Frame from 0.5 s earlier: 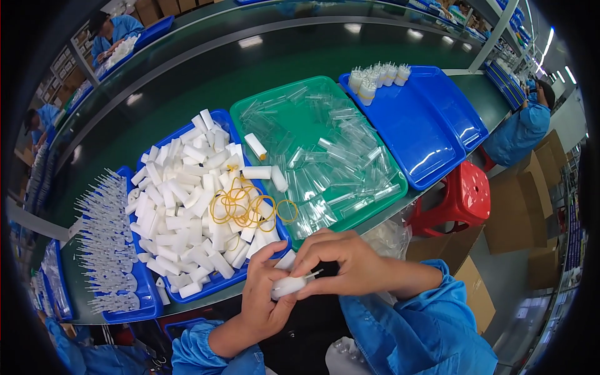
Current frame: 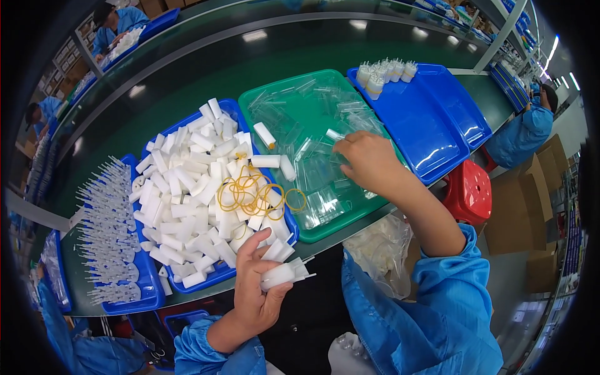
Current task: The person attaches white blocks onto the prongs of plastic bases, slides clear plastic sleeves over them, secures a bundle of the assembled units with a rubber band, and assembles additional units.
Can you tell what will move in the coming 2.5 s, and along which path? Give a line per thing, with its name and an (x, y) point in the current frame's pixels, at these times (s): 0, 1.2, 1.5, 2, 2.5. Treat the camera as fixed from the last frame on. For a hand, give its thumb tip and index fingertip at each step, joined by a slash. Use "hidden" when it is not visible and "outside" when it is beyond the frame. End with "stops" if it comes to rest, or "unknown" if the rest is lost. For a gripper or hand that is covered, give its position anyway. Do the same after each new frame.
white block units with pronged bases: (284, 274) (271, 277) (273, 277) (268, 277) (264, 276)
clear plastic sleeve: (337, 138) (313, 247) (308, 249) (299, 257) (296, 257)
left hand: (293, 280)/(278, 265) (281, 280)/(267, 266) (283, 281)/(268, 267) (281, 281)/(270, 267) (274, 274)/(269, 266)
right hand: (346, 166)/(340, 151) (316, 255)/(315, 219) (308, 256)/(312, 222) (301, 263)/(301, 238) (300, 264)/(303, 241)

